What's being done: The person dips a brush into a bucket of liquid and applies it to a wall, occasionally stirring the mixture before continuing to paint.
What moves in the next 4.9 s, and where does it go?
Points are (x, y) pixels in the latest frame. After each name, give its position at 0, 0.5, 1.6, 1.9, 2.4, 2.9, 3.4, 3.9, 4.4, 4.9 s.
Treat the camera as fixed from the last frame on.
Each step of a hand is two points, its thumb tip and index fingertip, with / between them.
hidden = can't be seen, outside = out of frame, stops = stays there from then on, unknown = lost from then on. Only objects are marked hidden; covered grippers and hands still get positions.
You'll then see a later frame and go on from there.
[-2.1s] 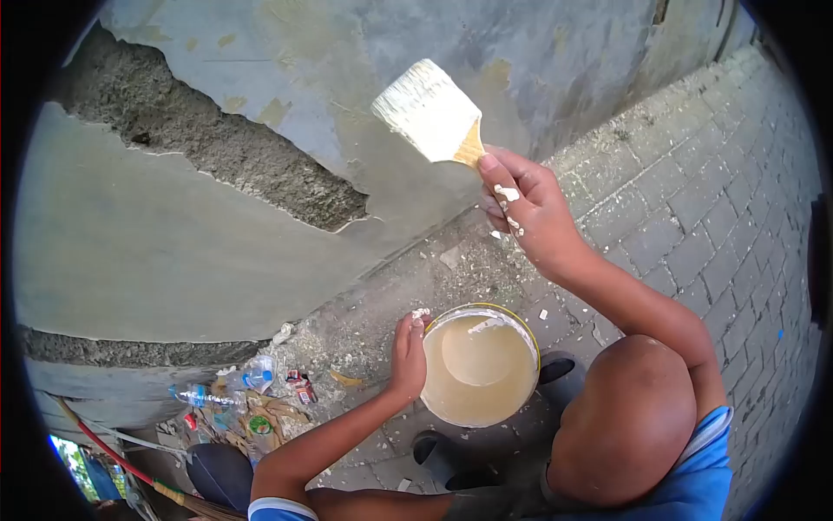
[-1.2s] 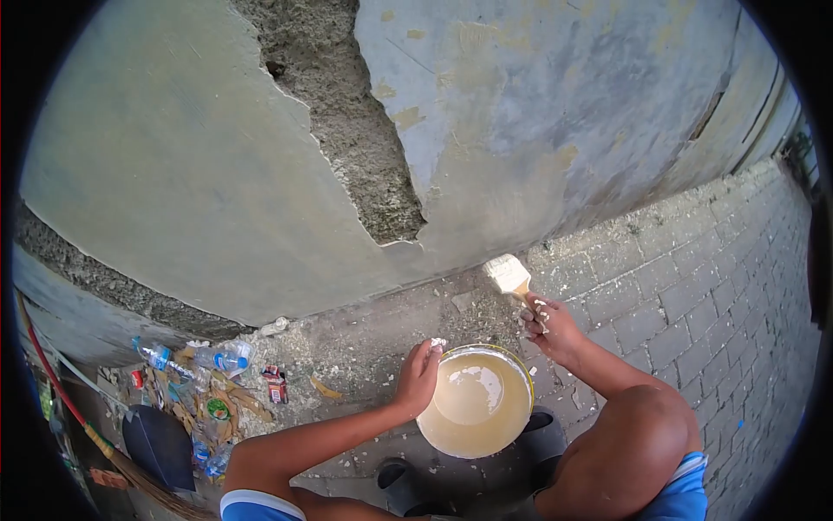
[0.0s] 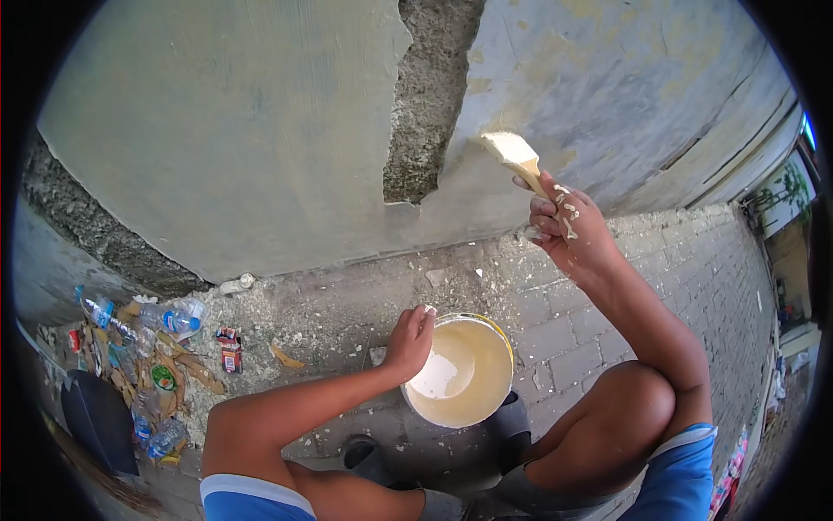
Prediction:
wide paintbrush with wooden handle: (525, 165) (487, 212) (515, 182) (566, 125) (504, 167) (484, 227) (515, 160) (479, 220) (478, 178) (504, 179)
left hand: (430, 315)/(426, 315) (428, 316)/(423, 315) (429, 315)/(423, 314) (429, 315)/(423, 316) (429, 318)/(422, 312) (430, 319)/(423, 314) (428, 315)/(418, 307) (430, 317)/(418, 306) (428, 316)/(417, 306) (404, 304)/(396, 296)
right hand: (544, 175)/(518, 181) (494, 218)/(477, 228) (534, 191)/(517, 199) (584, 156)/(571, 140) (532, 218)/(517, 166) (501, 245)/(493, 247) (535, 189)/(533, 180) (503, 238)/(501, 227) (503, 221)/(501, 205) (530, 223)/(525, 206)

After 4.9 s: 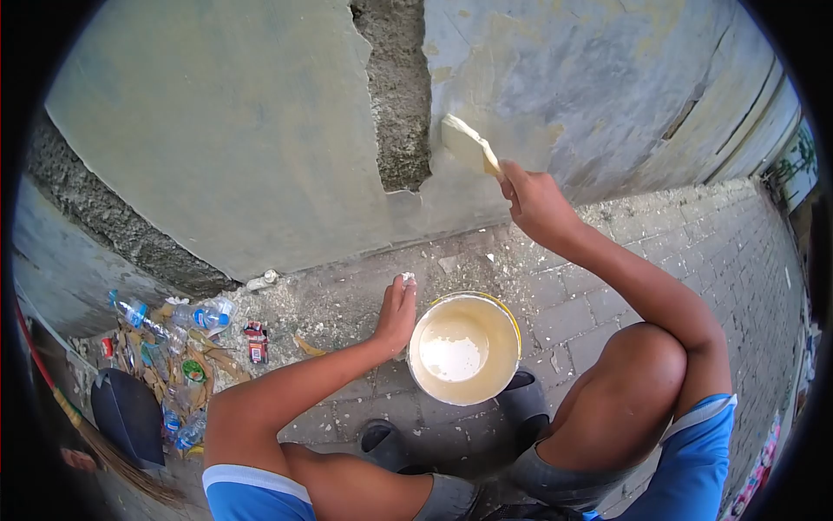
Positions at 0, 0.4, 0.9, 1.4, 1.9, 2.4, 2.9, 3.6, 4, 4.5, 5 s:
wide paintbrush with wooden handle: (480, 154) (466, 182) (477, 135) (481, 192) (472, 157) (472, 172) (491, 115) (477, 127) (482, 161) (499, 96) (503, 234)
left hand: (409, 284)/(404, 279) (400, 285)/(402, 284) (402, 285)/(399, 282) (401, 280)/(406, 278) (397, 279)/(401, 277) (399, 278)/(404, 281) (398, 275)/(404, 280) (392, 278)/(397, 281) (394, 279)/(399, 277) (394, 279)/(399, 281) (422, 283)/(422, 282)
right hand: (512, 192)/(503, 176) (490, 213)/(490, 208) (504, 176)/(502, 168) (507, 212)/(506, 210) (498, 195)/(495, 191) (499, 195)/(495, 193) (520, 145)/(518, 148) (508, 154)/(502, 152) (511, 175)/(509, 179) (524, 126)/(522, 123) (506, 234)/(497, 243)

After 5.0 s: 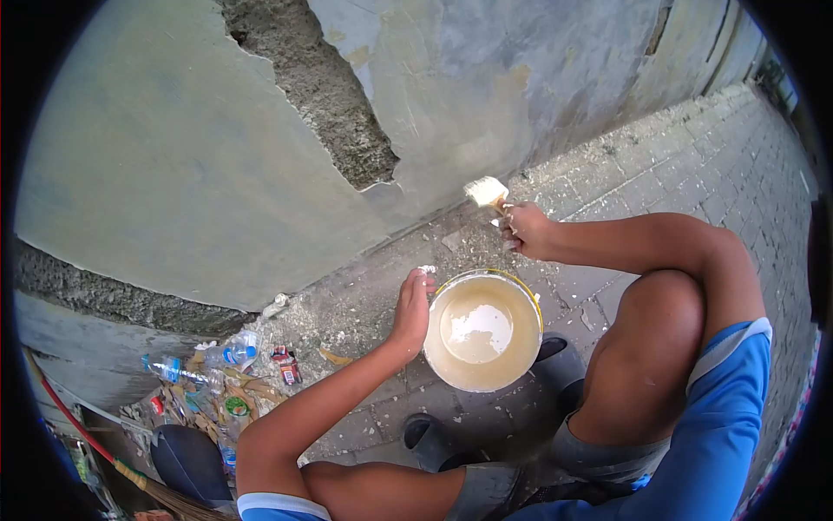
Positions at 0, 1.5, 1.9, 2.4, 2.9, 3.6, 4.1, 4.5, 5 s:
wide paintbrush with wooden handle: (495, 201) (460, 165) (481, 98) (491, 213) (471, 166) (519, 88) (496, 184) (511, 91) (541, 124)
left hand: (419, 275)/(423, 271) (374, 265)/(395, 268) (394, 259)/(413, 262) (445, 265)/(448, 262) (439, 264)/(443, 264) stops
right hand: (498, 200)/(490, 212) (455, 165)/(456, 177) (497, 121)/(497, 143) (498, 222)/(498, 235) (475, 172)/(470, 185) (530, 112)/(528, 130) (503, 191)/(503, 205) (527, 100)/(525, 113) (549, 141)/(545, 154)

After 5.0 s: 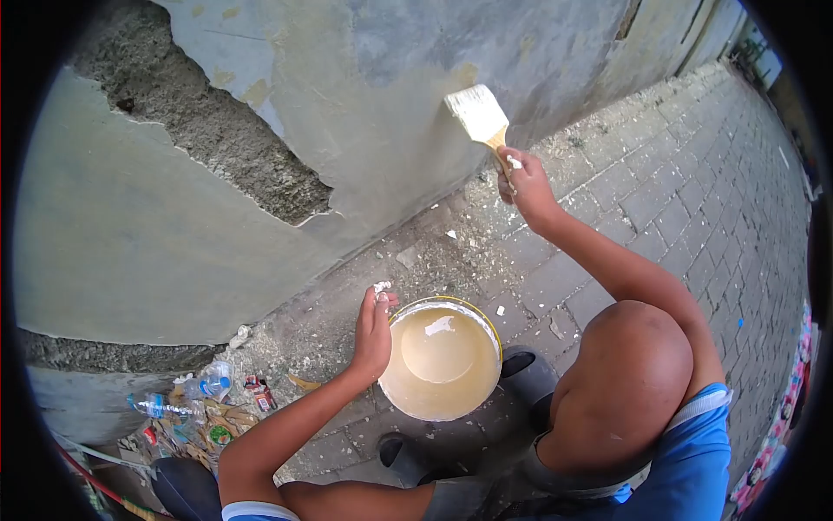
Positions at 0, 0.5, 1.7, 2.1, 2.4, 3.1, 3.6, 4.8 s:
wide paintbrush with wooden handle: (491, 133) (468, 200) (506, 196) (490, 152) (535, 34) (484, 172) (536, 68) (507, 124)
right hand: (501, 151)/(496, 167) (473, 207)/(473, 223) (513, 205)/(511, 219) (496, 163)/(495, 176) (546, 57)/(535, 75) (492, 182)/(490, 193) (540, 97)/(533, 104) (517, 145)/(511, 160)

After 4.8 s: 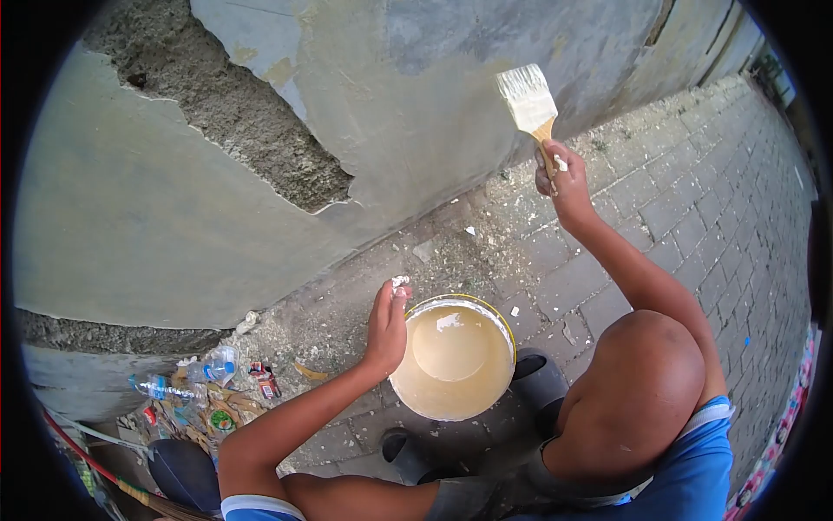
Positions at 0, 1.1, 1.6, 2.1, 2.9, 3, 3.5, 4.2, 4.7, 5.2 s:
wide paintbrush with wooden handle: (538, 122) (529, 64) (513, 187) (470, 179) (463, 234) (452, 235) (412, 132) (439, 241) (410, 181) (416, 35)
right hand: (546, 145)/(540, 160) (545, 84)/(534, 95) (519, 199)/(515, 209) (476, 189)/(475, 201) (476, 242)/(473, 253) (461, 242)/(462, 256) (432, 142)/(426, 161) (445, 246)/(451, 260) (417, 187)/(416, 201) (438, 71)/(429, 114)

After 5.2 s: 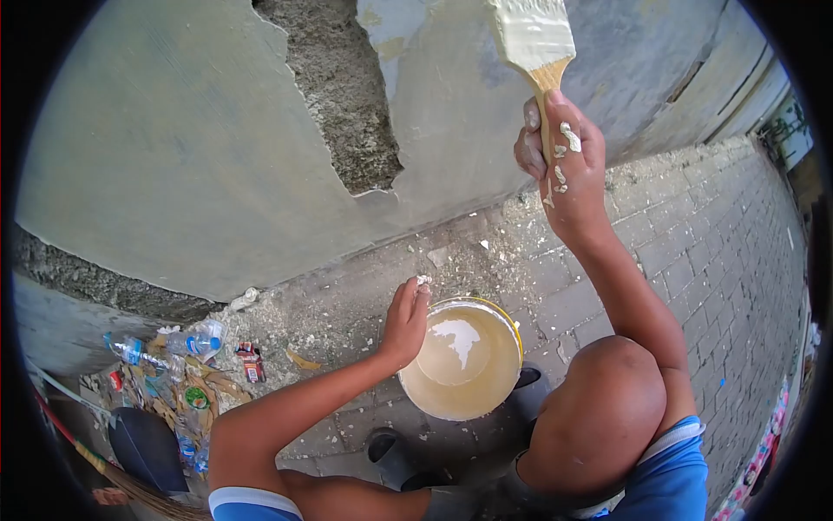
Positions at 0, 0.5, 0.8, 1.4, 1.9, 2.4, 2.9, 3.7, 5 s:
wide paintbrush with wooden handle: (543, 63) (509, 259) (520, 320) (525, 304) (519, 308) (555, 284) (517, 301) (492, 315) (517, 299)
white paint bucket with yellow handle: (459, 359) (459, 359) (459, 359) (503, 307) (503, 309) (503, 307) (508, 320) (503, 316) (491, 318)
left hand: (422, 291)/(420, 282) (407, 300)/(413, 301) (412, 339)/(413, 331) (479, 293)/(475, 294) (477, 294)/(465, 301) (474, 294)/(468, 298) (487, 319)/(468, 313) (479, 312)/(460, 312) (452, 311)/(436, 310)
right hand: (552, 95)/(533, 125) (536, 269)/(534, 264) (539, 315)/(534, 306) (544, 303)/(544, 298) (540, 306)/(539, 306) (582, 279)/(575, 283) (540, 308)/(540, 303) (515, 320)/(515, 316) (539, 300)/(536, 302)

